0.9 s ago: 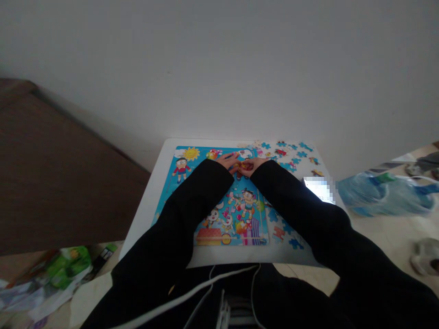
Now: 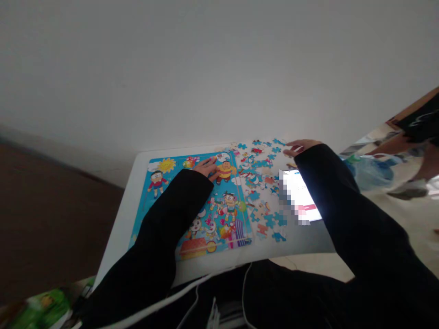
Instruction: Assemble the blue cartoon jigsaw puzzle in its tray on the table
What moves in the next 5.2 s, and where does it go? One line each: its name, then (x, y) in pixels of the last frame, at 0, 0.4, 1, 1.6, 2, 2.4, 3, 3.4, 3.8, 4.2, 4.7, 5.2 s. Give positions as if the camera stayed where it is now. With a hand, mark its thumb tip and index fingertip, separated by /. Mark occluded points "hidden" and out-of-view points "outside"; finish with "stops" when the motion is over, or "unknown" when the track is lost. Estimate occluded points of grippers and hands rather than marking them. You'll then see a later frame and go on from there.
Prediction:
orange and yellow jigsaw piece: (292, 166) (268, 166) (234, 166) (231, 167) (232, 168) (223, 175) stops

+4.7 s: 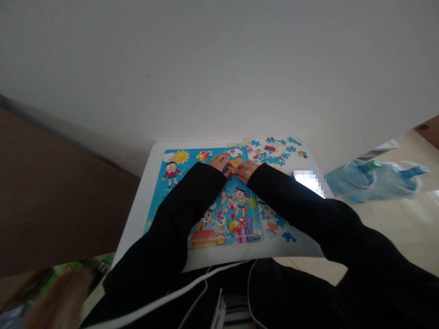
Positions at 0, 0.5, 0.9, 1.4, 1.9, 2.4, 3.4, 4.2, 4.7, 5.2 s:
yellow striped jigsaw piece: (303, 154) (303, 154) (300, 149) (246, 164) (244, 167) stops
right hand: (238, 174)/(234, 170) (302, 157)/(303, 150) (295, 151)/(296, 148) (241, 165)/(242, 163) (244, 169)/(244, 163) (244, 170)/(245, 163) (245, 170)/(244, 164) (246, 174)/(245, 165) (247, 173)/(245, 165) (245, 175)/(243, 168)

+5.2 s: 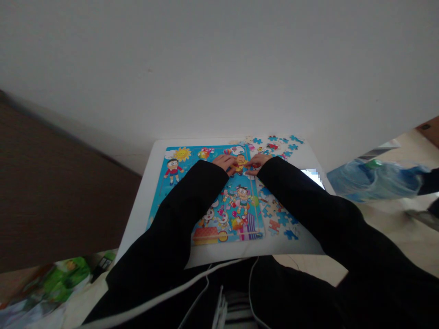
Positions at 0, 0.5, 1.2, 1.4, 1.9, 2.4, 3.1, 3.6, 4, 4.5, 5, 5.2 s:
red jigsaw piece: (272, 146) (272, 146) (272, 146) (272, 146) (272, 146) (272, 146) (274, 148) (279, 160) (280, 174) stops
right hand: (247, 173)/(244, 166) (245, 172)/(241, 166) (245, 175)/(241, 167) (244, 175)/(240, 167) (241, 175)/(240, 169) (279, 154)/(277, 151) (274, 152)/(274, 146) (281, 164)/(277, 157) (284, 177)/(281, 167) (329, 205)/(328, 196) (323, 205)/(326, 197) (309, 202)/(311, 198)

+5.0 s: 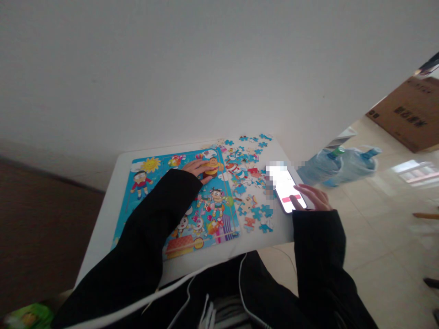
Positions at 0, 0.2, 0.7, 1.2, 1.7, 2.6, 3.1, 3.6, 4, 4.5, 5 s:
blue patterned jigsaw piece: (244, 138) (244, 138) (244, 138) (244, 138) (244, 138) (243, 138) (243, 141) (217, 164) stops
right hand: (292, 196)/(294, 187) (280, 195)/(281, 190) (269, 195)/(271, 193) (259, 211)/(257, 202) (269, 146)/(268, 144) (246, 143)/(242, 140) (247, 145)/(245, 142) (222, 166)/(217, 161) (221, 170)/(217, 165) (222, 168)/(219, 164) (218, 168)/(217, 162)

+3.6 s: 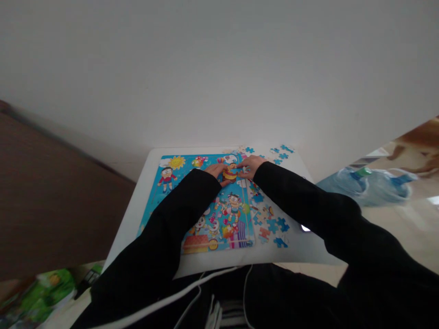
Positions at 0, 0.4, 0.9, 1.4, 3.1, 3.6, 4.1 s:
blue patterned jigsaw piece: (237, 170) (236, 172) (237, 172) (235, 172) (232, 183) stops
left hand: (229, 181)/(228, 169) (230, 181)/(231, 172) (230, 181)/(231, 171) (228, 182)/(229, 170) (228, 188)/(227, 184) (228, 189)/(227, 186) (225, 186)/(225, 182)
right hand: (242, 173)/(237, 166) (239, 175)/(236, 170) (241, 174)/(238, 169) (238, 173)/(236, 167) (232, 186)/(231, 182) stops

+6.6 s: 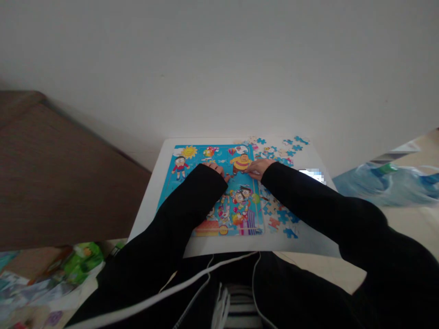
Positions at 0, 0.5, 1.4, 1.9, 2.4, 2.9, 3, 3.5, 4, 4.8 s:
left hand: (231, 177)/(223, 177) (228, 178)/(230, 171) (230, 171)/(231, 167) (236, 172)/(235, 169) (236, 170)/(236, 167) (242, 164)/(245, 160) (241, 164)/(245, 158) (239, 160)/(242, 158) (239, 144)/(238, 145) (250, 145)/(250, 146)
right hand: (249, 174)/(243, 172) (249, 174)/(243, 173) (249, 174)/(243, 172) (249, 174)/(243, 173) (245, 179)/(242, 174) (273, 176)/(268, 174) (285, 162)/(281, 161) (254, 142)/(249, 139) (256, 143)/(257, 144) (267, 160)/(267, 161)

